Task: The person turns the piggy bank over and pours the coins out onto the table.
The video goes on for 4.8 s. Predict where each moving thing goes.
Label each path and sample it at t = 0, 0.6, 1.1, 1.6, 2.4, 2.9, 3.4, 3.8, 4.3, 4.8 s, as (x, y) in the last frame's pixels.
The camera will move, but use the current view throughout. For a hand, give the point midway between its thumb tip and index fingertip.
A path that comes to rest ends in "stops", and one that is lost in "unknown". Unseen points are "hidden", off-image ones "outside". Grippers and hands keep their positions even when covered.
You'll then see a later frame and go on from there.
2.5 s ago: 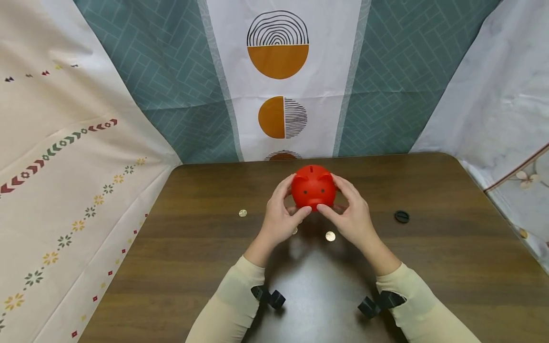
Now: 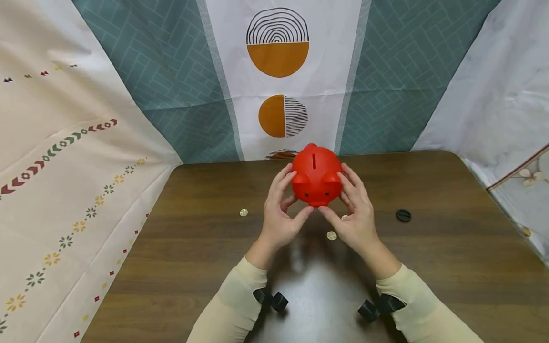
red piggy bank: (317, 176) (314, 189) (312, 191) (314, 182) (312, 190) (314, 182) (311, 187) (316, 177) (310, 187) (311, 191)

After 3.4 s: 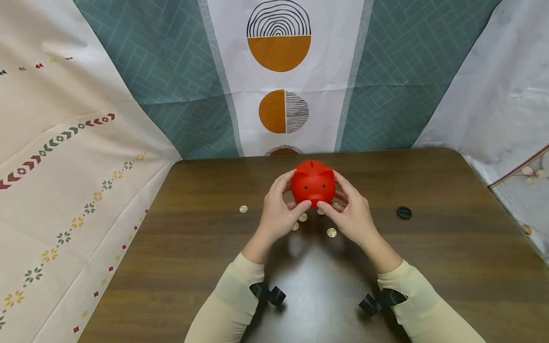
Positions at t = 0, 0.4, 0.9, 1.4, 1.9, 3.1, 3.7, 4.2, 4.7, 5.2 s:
red piggy bank: (312, 184) (317, 174) (311, 184) (312, 188) (310, 188) (283, 193) (265, 186) stops
left hand: (303, 186) (303, 184) (301, 186) (302, 186) (300, 187) (270, 198) (253, 191) (256, 187) stops
right hand: (322, 189) (326, 186) (322, 187) (322, 189) (320, 190) (289, 199) (270, 191) stops

